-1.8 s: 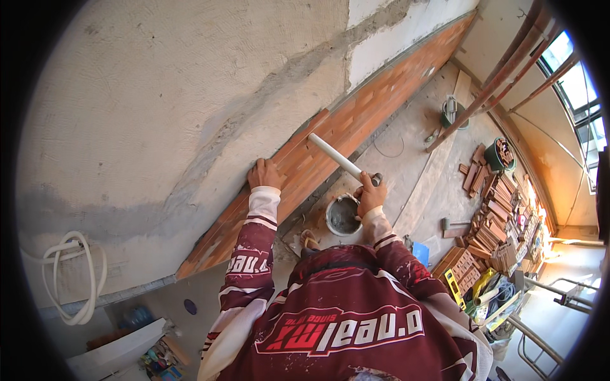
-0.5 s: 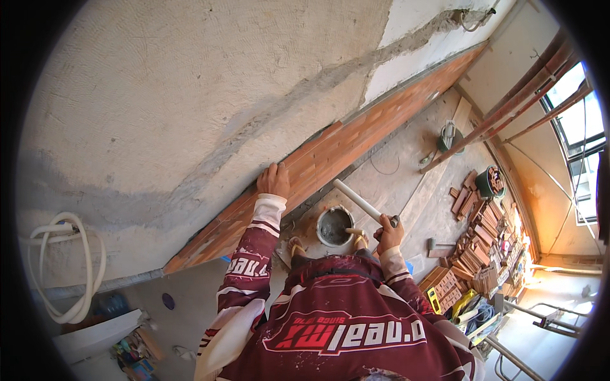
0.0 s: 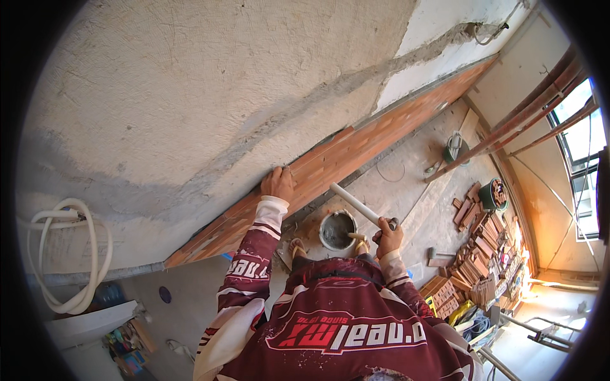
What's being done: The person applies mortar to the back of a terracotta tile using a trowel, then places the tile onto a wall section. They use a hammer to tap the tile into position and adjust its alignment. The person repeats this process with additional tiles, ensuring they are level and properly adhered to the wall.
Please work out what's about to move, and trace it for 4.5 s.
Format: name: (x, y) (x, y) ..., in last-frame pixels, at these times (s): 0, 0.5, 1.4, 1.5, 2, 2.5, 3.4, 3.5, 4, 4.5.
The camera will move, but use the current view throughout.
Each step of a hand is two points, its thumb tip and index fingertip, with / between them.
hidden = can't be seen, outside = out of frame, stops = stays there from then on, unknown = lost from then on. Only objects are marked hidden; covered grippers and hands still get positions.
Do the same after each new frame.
hammer with white handle: (365, 208) (359, 207) (333, 198) (338, 201) (382, 238) (401, 251) (410, 227) stops
trowel with wooden handle: (351, 235) (351, 235) (351, 235) (351, 235) (351, 235) (351, 235) (351, 235) (351, 235) (345, 242) (345, 259)
left hand: (289, 175)/(288, 170) (291, 174)/(288, 172) (292, 173)/(288, 173) (290, 173)/(287, 173) (299, 236)/(295, 226) (295, 276)/(284, 276) (318, 310)/(299, 312) (322, 311)/(303, 314) (312, 327)/(306, 327) (297, 331)/(294, 331)
right hand: (383, 217)/(384, 220) (377, 216)/(378, 218) (353, 205)/(356, 207) (357, 208)/(361, 211) (393, 245)/(395, 250) (406, 265)/(399, 269) (394, 238)/(394, 243) (371, 235)/(371, 238) (347, 254)/(347, 251) (352, 279)/(356, 273)

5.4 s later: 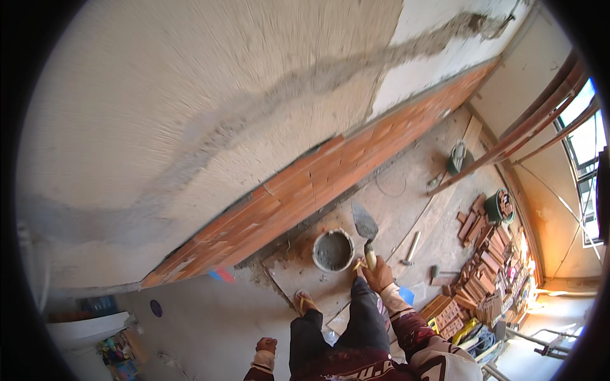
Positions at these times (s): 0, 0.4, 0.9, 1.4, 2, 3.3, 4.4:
trowel with wooden handle: (366, 231) (356, 172) (358, 163) (345, 169) (325, 184) (273, 214) (199, 269)
left hand: (275, 340)/(271, 341) (283, 326)/(281, 326) (282, 332)/(283, 336) (268, 323)/(269, 324) (272, 325)/(273, 327) (276, 326)/(278, 329) (280, 329)/(279, 331)
right hand: (364, 267)/(375, 259) (372, 215)/(383, 206) (374, 205)/(385, 197) (363, 212)/(374, 203) (348, 223)/(359, 213) (306, 247)/(314, 234) (238, 295)/(243, 279)

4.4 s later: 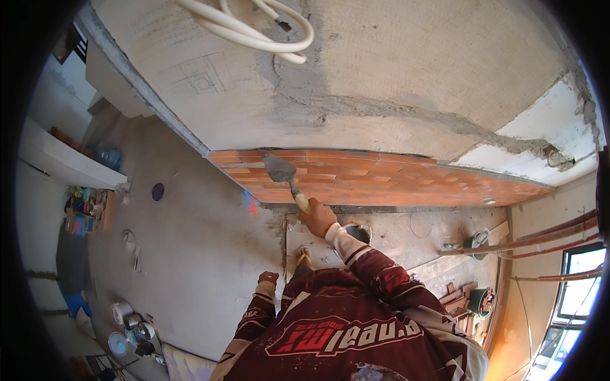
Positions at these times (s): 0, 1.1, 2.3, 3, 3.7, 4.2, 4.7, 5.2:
trowel with wooden handle: (286, 176) (278, 169) (327, 174) (395, 196) (390, 245) (369, 250) (364, 239) (358, 247)
left hand: (277, 274)/(274, 276) (257, 274)/(254, 275) (253, 271)/(251, 274) (259, 271)/(257, 273) (317, 266)/(313, 264) (345, 313)/(334, 309) (341, 298)/(336, 295) (345, 295)/(343, 290)
right hand: (300, 215)/(311, 207) (282, 208)/(295, 206) (324, 213)/(336, 211) (381, 230)/(389, 234) (396, 263)/(400, 266) (370, 258)/(372, 259) (364, 249)/(368, 250) (362, 260)/(363, 252)

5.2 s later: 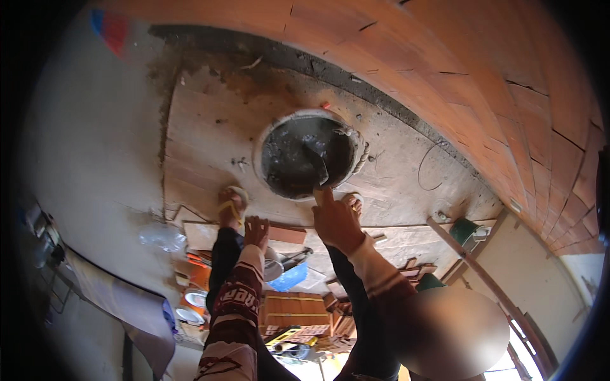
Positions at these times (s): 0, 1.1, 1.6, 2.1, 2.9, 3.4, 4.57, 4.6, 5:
trowel with wooden handle: (319, 171) (301, 158) (291, 157) (340, 140) (311, 198) (288, 178) (295, 200) (298, 201) (341, 156)
long terracotta tile: (284, 233) (272, 255) (221, 292) (233, 126) (233, 144) (226, 164) stops
left hand: (264, 230)/(263, 219) (275, 275)/(260, 270) (236, 312)/(236, 309) (252, 152)/(258, 150) (259, 156)/(263, 158) (251, 166)/(258, 165) (255, 171)/(266, 169) (254, 171)/(266, 170) (254, 169)/(260, 170)
right hand: (316, 209)/(326, 190) (323, 191)/(329, 189) (307, 183)/(310, 177) (337, 166)/(343, 164) (317, 201)/(314, 216) (303, 178)/(285, 181) (304, 226)/(307, 215) (307, 228)/(310, 211) (344, 185)/(347, 170)

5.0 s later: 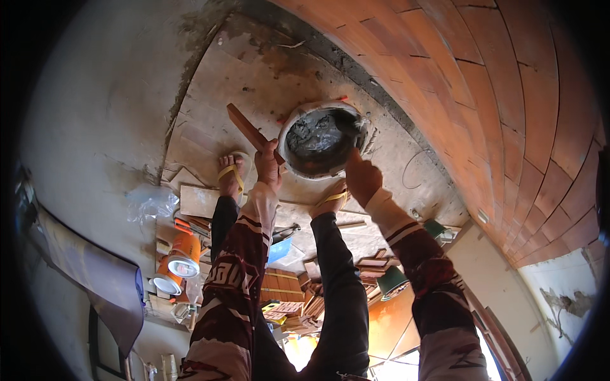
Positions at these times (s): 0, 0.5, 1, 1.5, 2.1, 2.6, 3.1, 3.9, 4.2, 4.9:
trowel with wooden handle: (356, 143) (329, 143) (327, 168) (327, 168) (335, 161) (357, 142) (339, 151) (356, 149) (324, 165) (337, 145)
long terracotta tile: (251, 130) (253, 129) (253, 131) (255, 131) (255, 133) (250, 135) (254, 134) (253, 138) (255, 138) (239, 174)
left hand: (273, 140)/(276, 143) (272, 140)/(279, 141) (273, 142)/(277, 143) (275, 141)/(273, 148) (275, 141)/(274, 150) (274, 142)/(276, 145) (278, 144)/(279, 148) (276, 147)/(281, 148) (275, 147)/(280, 148) (254, 197)/(250, 200)
right hand: (353, 167)/(358, 155) (346, 186)/(344, 160) (356, 126)/(369, 110) (368, 125)/(379, 112) (340, 184)/(344, 167) (354, 165)/(360, 155) (343, 179)/(350, 173) (357, 162)/(360, 160) (326, 188)/(329, 186) (336, 160)/(344, 157)

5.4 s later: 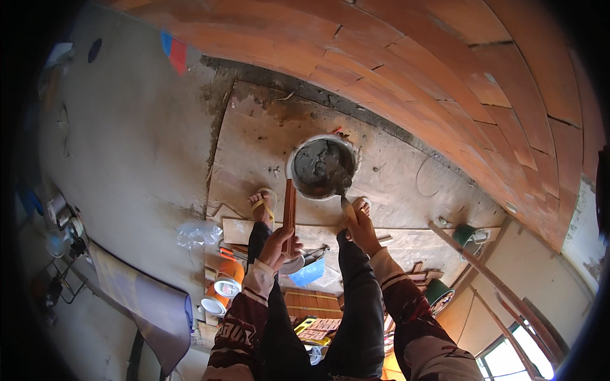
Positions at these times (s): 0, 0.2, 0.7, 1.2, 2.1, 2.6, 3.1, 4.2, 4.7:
trowel with wooden handle: (341, 190) (341, 204) (329, 187) (327, 201) (327, 201) hidden hidden hidden hidden
long terracotta tile: (289, 213) (303, 211) (291, 192) (362, 262) (558, 190) (561, 175) (555, 163) stops
left hand: (291, 228)/(295, 232) (292, 218)/(309, 222) (292, 225)/(284, 221) (321, 293)/(341, 258) (549, 175)/(545, 167) (549, 154)/(548, 144) (539, 137)/(534, 126) (545, 134)/(537, 126) (540, 128)/(533, 123)
right hand: (346, 219)/(347, 216) (340, 236)/(344, 227) (323, 200)/(318, 206) (400, 250)/(386, 238) (564, 214)/(561, 199) (562, 203)/(563, 194) (560, 193)/(558, 187) stops

